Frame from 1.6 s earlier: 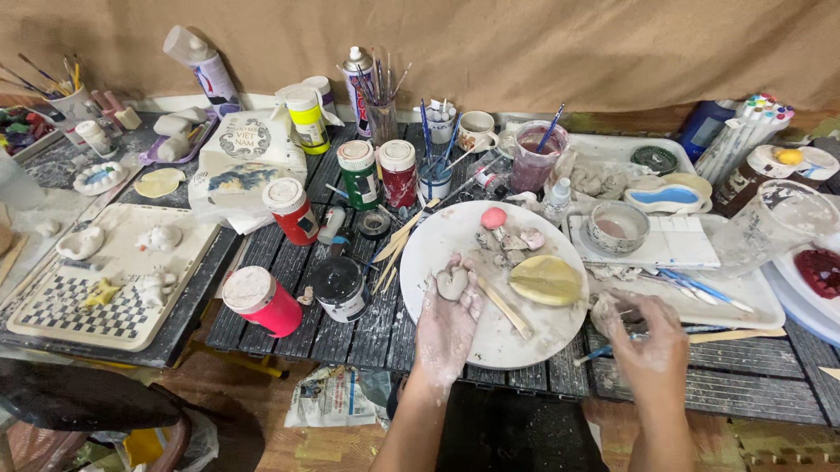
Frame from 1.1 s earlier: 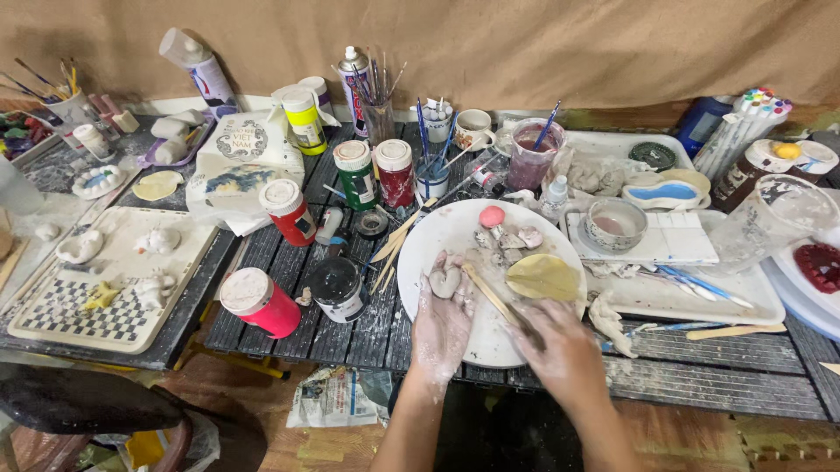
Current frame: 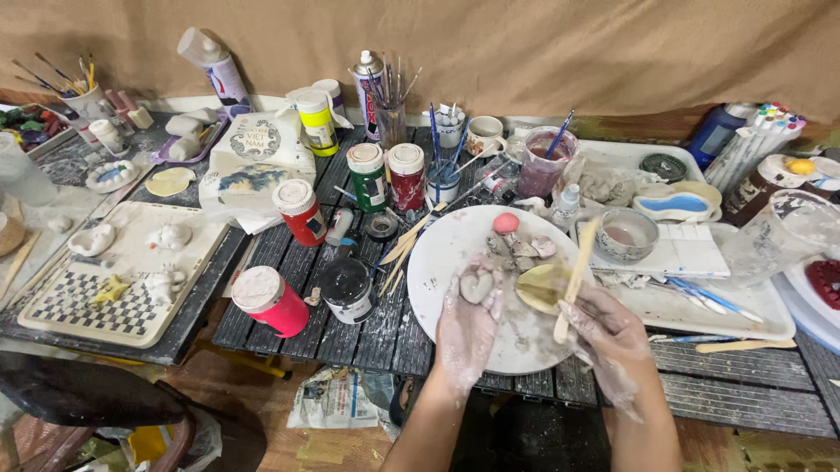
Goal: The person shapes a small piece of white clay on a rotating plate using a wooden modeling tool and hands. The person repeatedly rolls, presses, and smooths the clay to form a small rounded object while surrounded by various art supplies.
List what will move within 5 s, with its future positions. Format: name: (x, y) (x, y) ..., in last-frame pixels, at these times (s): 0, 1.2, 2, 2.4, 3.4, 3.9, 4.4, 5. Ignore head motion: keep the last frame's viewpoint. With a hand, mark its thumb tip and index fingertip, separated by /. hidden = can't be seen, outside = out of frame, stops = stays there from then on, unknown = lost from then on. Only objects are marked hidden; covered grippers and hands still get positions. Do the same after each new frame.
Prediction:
heart-shaped clay piece: (475, 286) (500, 298) (492, 296) stops
wooden modeling tool: (575, 281) (567, 320) (546, 335) (540, 333) (559, 341) (545, 338) (546, 351) (539, 350)
left hand: (454, 275)/(478, 259) (476, 285)/(515, 277) (466, 287)/(507, 270) (470, 290)/(513, 270) (466, 291)/(502, 273) stops
right hand: (575, 319)/(569, 290) (548, 316)/(552, 316) (539, 328)/(549, 329) (529, 332)/(538, 323) (549, 334)/(559, 331) (532, 328)/(542, 331) (536, 333)/(539, 338) (526, 339)/(533, 335)

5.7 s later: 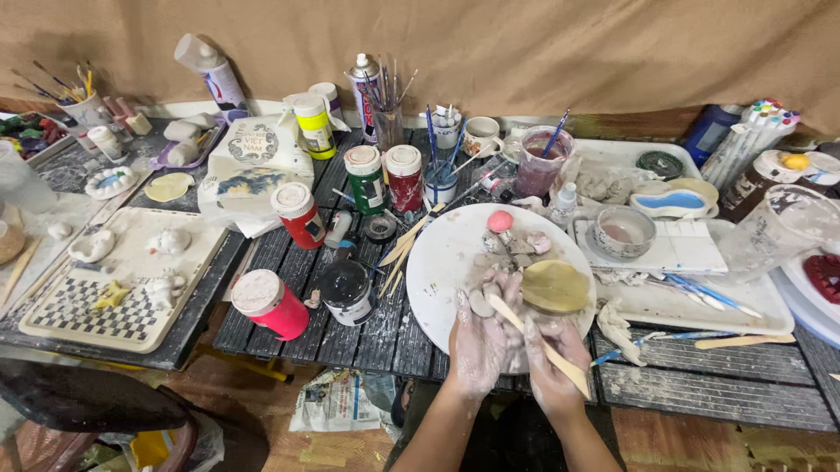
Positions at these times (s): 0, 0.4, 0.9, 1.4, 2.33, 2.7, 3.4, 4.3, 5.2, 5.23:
heart-shaped clay piece: (483, 300) (481, 297) (477, 296) (482, 308) (493, 324) (497, 326) (489, 326) (505, 320) stops
wooden modeling tool: (537, 342) (575, 333) (580, 335) (563, 350) (571, 352) (565, 348) (608, 322) (559, 335) (550, 325) (551, 325)
left hand: (456, 291)/(494, 269) (456, 290)/(495, 268) (452, 288)/(491, 262) (468, 299)/(507, 283) (467, 299)/(507, 290) (471, 303)/(514, 304) (467, 300)/(521, 299) (474, 306)/(517, 306) (489, 316)/(512, 312) (489, 316)/(512, 312)
right hand: (528, 334)/(530, 332) (566, 326)/(565, 317) (578, 332)/(578, 321) (551, 351)/(549, 337) (556, 351)/(552, 343) (551, 348)/(549, 337) (585, 324)/(570, 324) (514, 350)/(538, 323) (511, 340)/(525, 302) (512, 339)/(525, 305)

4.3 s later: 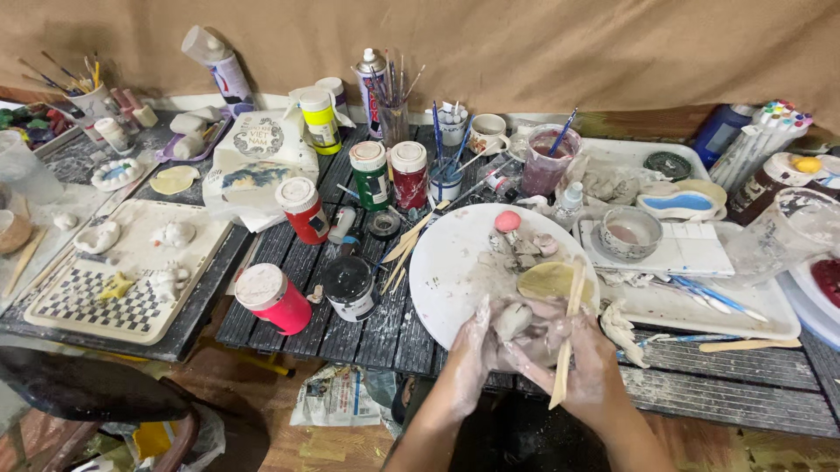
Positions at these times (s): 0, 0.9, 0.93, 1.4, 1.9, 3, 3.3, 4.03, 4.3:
wooden modeling tool: (567, 336) (565, 324) (566, 324) (564, 326) (566, 327) (645, 355) (593, 380) (558, 398) (558, 392)
left hand: (481, 305)/(524, 306) (496, 316)/(519, 312) (496, 315)/(519, 312) (488, 310)/(519, 307) (491, 308)/(523, 312) (478, 306)/(519, 292) (477, 300)/(523, 287) (482, 312)/(519, 296) (485, 317)/(520, 300)
right hand: (521, 350)/(545, 323) (518, 340)/(533, 302) (519, 339)/(533, 305) (519, 341)/(534, 313) (522, 339)/(539, 320) (652, 369)/(631, 332) (565, 369)/(569, 360) (523, 376)/(536, 371) (522, 372)/(533, 370)

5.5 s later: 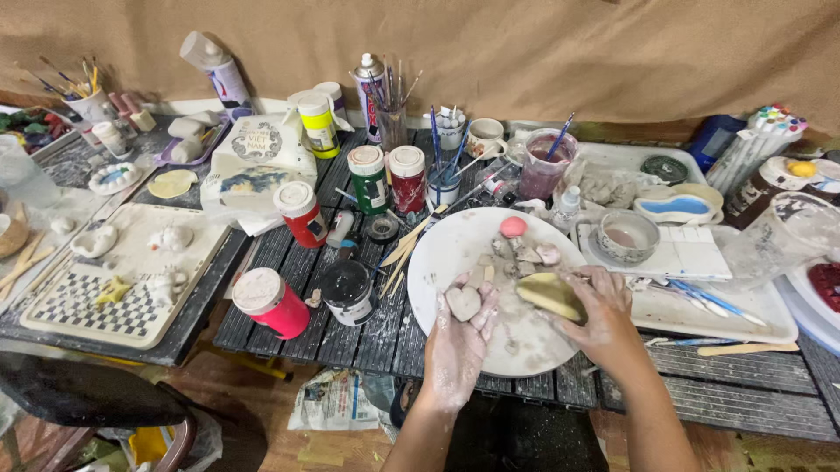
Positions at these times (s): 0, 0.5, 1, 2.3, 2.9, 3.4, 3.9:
heart-shaped clay piece: (463, 303) (483, 308) (484, 307) (496, 306) stops
round yellow sponge: (550, 296) (518, 323) (507, 343) (513, 330) (540, 343) (537, 333) (529, 351)
left hand: (437, 293)/(467, 274) (464, 300)/(495, 278) (463, 298)/(492, 275) (475, 301)/(511, 280) (472, 302)/(507, 278) (474, 300)/(511, 277) (469, 300)/(502, 276)
right hand: (555, 322)/(564, 272) (512, 336)/(515, 303) (505, 347)/(504, 321) (520, 343)/(519, 315) (528, 345)/(531, 326) (531, 338)/(534, 321) (524, 351)/(524, 331)

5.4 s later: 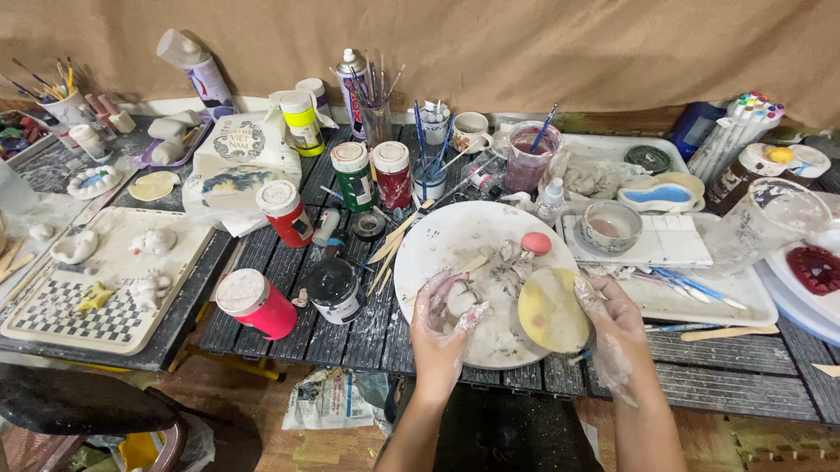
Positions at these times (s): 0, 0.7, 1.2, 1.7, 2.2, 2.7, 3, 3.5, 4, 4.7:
heart-shaped clay piece: (461, 299) (484, 312) (493, 312) (495, 306) (496, 315) (497, 319) (499, 322) (488, 325) (491, 323) (498, 321)
round yellow sponge: (553, 309) (545, 300) (523, 314) (537, 308) (539, 318) (534, 318) (534, 319) (536, 315) (527, 324) (551, 301)
left hand: (480, 314)/(448, 272) (504, 324)/(464, 285) (495, 338)/(481, 290) (484, 347)/(469, 284) (477, 340)/(480, 304) (493, 338)/(487, 306) (493, 340)/(484, 307) (501, 347)/(488, 297) (501, 348)/(482, 284) (488, 318)/(484, 319)
right hand: (583, 293)/(579, 289) (506, 331)/(502, 296) (513, 318)/(501, 292) (507, 327)/(501, 290) (511, 333)/(508, 300) (510, 336)/(517, 299) (514, 339)/(521, 302) (510, 347)/(519, 306) (511, 341)/(521, 288) (530, 339)/(527, 302)

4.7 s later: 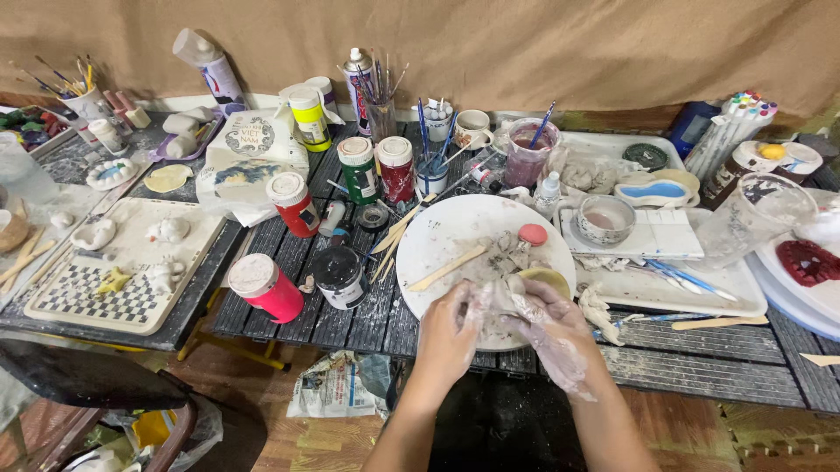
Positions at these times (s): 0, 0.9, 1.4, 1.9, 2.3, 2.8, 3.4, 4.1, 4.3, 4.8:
heart-shaped clay piece: (492, 302) (501, 299) (500, 300) (487, 303) (463, 285) (459, 277) (476, 279) (470, 281) stops
round yellow sponge: (543, 283) (541, 282) (537, 288) (520, 305) (528, 294) (530, 289) (501, 311) (503, 300) (503, 323) (507, 310)
left hand: (483, 297)/(479, 299) (469, 297)/(506, 306) (485, 300)/(499, 291) (474, 293)/(497, 292) (449, 281)/(466, 272) (445, 277)/(464, 269) (465, 277)/(481, 261) (462, 279)/(487, 265) (453, 275)/(484, 266) (448, 277)/(484, 257)
right hand: (523, 319)/(521, 285) (524, 319)/(519, 286) (505, 327)/(505, 281) (520, 311)/(512, 269) (516, 322)/(538, 268) (528, 306)/(533, 273) (496, 314)/(493, 289) (502, 309)/(501, 288) (499, 326)/(496, 303) (499, 327)/(495, 313)

